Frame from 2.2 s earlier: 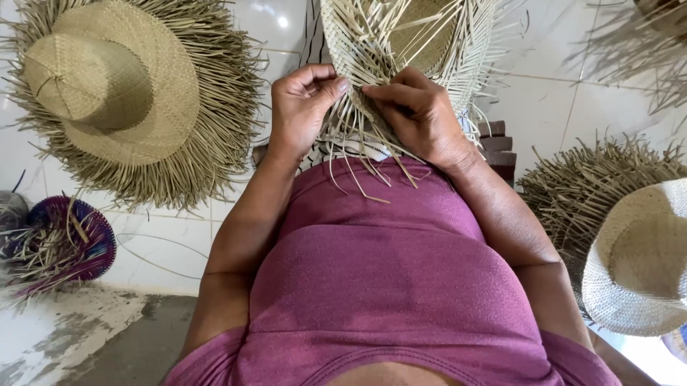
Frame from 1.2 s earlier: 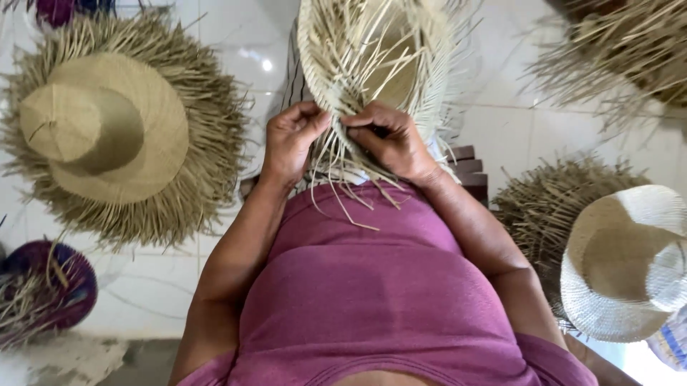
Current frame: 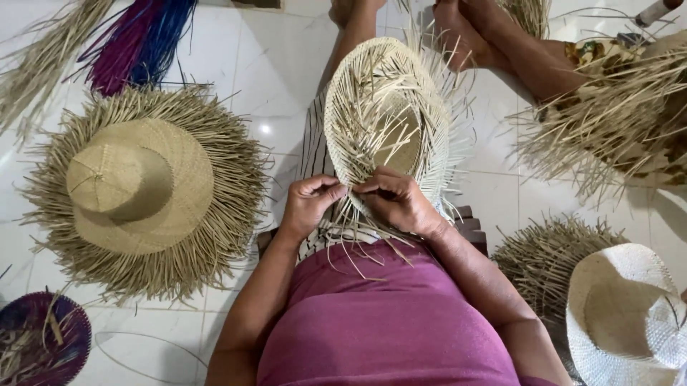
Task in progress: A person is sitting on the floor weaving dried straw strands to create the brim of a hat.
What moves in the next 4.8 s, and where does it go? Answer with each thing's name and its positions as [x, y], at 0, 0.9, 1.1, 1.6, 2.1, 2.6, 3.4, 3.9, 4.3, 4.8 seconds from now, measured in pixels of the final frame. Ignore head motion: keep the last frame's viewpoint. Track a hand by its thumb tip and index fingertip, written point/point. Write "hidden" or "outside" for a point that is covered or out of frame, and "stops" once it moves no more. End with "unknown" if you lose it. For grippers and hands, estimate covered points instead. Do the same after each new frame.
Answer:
partly woven straw hat: [388, 131] [393, 148] [394, 150] [399, 148] [399, 146] [401, 145] [398, 146] stops
left hand: [348, 190]/[345, 189] [351, 181]/[353, 170] [349, 181]/[353, 175] [351, 187]/[350, 158] [330, 171]/[352, 170] [342, 183]/[355, 180] [346, 185]/[351, 179] [348, 186]/[345, 185] [342, 184]/[342, 179] [341, 181]/[341, 178]
right hand: [364, 198]/[356, 193] [369, 190]/[365, 183] [375, 190]/[366, 185] stops

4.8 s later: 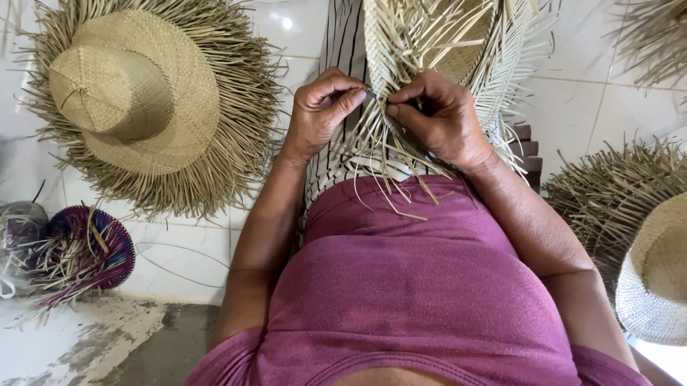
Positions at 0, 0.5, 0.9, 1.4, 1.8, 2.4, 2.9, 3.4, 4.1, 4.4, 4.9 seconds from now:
left hand: [363, 97]/[363, 93] [362, 99]/[365, 94] [370, 96]/[367, 96] [345, 85]/[346, 80] [378, 93]/[380, 91] [373, 97]/[369, 77] [369, 94]/[369, 81] [370, 94]/[369, 90] [383, 94]/[390, 86] [381, 101]/[388, 95] [379, 105]/[379, 67]
right hand: [392, 113]/[398, 108] [393, 113]/[399, 108] [390, 110]/[394, 106] [396, 110]/[389, 101] [406, 114]/[384, 98] [423, 118]/[412, 105] [402, 115]/[392, 102] [402, 113]/[394, 100] [409, 112]/[402, 98] [412, 117]/[404, 103] [407, 106]/[408, 106]

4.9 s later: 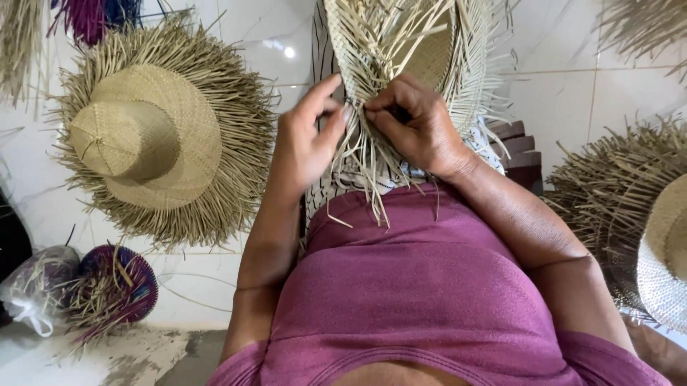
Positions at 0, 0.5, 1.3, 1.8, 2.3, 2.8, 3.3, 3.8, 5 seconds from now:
partly woven straw hat: [406, 64] [409, 61] [409, 44] [397, 60] [403, 63] stops
left hand: [346, 116]/[340, 83] [329, 118]/[339, 112] [328, 215]/[318, 240] [341, 110]/[352, 105] [340, 131]/[339, 116] [344, 110]/[337, 88] [347, 111]/[339, 90] [355, 105]/[328, 80] [349, 112]/[347, 106]
right hand: [374, 114]/[374, 115] [379, 115]/[379, 111] [367, 118]/[368, 114] [367, 116]/[365, 109] [370, 117]/[374, 117] [371, 119]/[374, 119] [371, 121]/[376, 119] [368, 119]/[368, 115] [448, 134]/[436, 123]

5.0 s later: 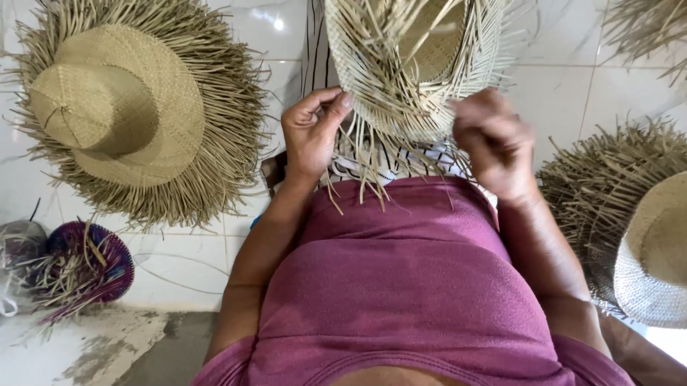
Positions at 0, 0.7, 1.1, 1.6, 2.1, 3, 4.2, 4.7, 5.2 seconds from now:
partly woven straw hat: [413, 49] [413, 56] [415, 57] [410, 55] [412, 56] [412, 57] [417, 58] [425, 55] [427, 51]
left hand: [355, 98]/[353, 91] [355, 95]/[352, 85] [361, 98]/[356, 92] [356, 97]/[352, 87] [351, 96]/[350, 85] [359, 101]/[356, 94] [361, 112]/[367, 104] [369, 144]/[353, 124] [358, 96]/[372, 93]
right hand: [456, 127]/[446, 115] [386, 120]/[375, 106] [386, 120]/[373, 107] [391, 122]/[381, 108] [393, 128]/[384, 116] [388, 116]/[382, 105] [391, 121]/[387, 115] [385, 105]/[390, 104] [385, 115]/[391, 111]

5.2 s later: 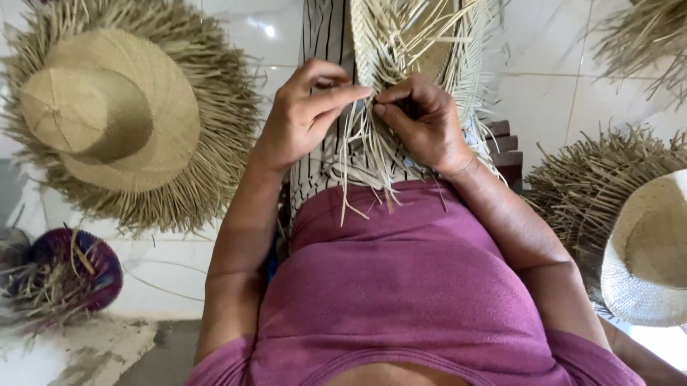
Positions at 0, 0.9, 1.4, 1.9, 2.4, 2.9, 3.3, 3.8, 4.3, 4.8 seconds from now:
left hand: [352, 98]/[366, 95] [353, 146]/[367, 136] [339, 102]/[358, 92] [360, 112]/[362, 109] [352, 103]/[354, 101] [354, 100]/[358, 96] [358, 101]/[358, 97] [345, 101]/[344, 87] [373, 100]/[374, 104] [352, 95]/[351, 91]
right hand: [379, 117]/[384, 112] [375, 115]/[377, 107] [377, 116]/[378, 106] [379, 117]/[384, 112] [376, 116]/[380, 107] [376, 116]/[380, 107] [375, 118]/[379, 107] [380, 114]/[375, 102] [383, 117]/[370, 105] [436, 130]/[424, 116]

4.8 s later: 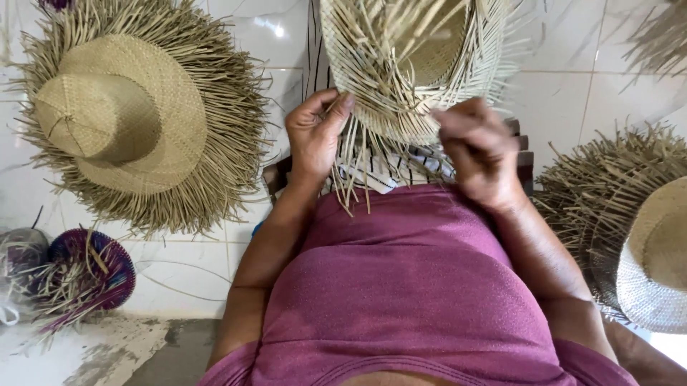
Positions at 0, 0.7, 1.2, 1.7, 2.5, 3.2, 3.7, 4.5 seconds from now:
partly woven straw hat: [414, 49] [409, 60] [408, 60] [405, 59] [406, 61] [407, 61] [409, 61] [414, 62]
left hand: [353, 97]/[352, 93] [344, 106]/[343, 94] [349, 105]/[346, 96] [347, 105]/[345, 98] [347, 105]/[346, 94] [349, 104]/[348, 103] [352, 109]/[355, 104] [356, 108]/[359, 109]
right hand: [440, 132]/[427, 118] [382, 127]/[369, 111] [377, 123]/[368, 115] [379, 126]/[372, 112] [386, 121]/[375, 112] [377, 124]/[371, 115] [383, 125]/[377, 117] [375, 123]/[376, 115]

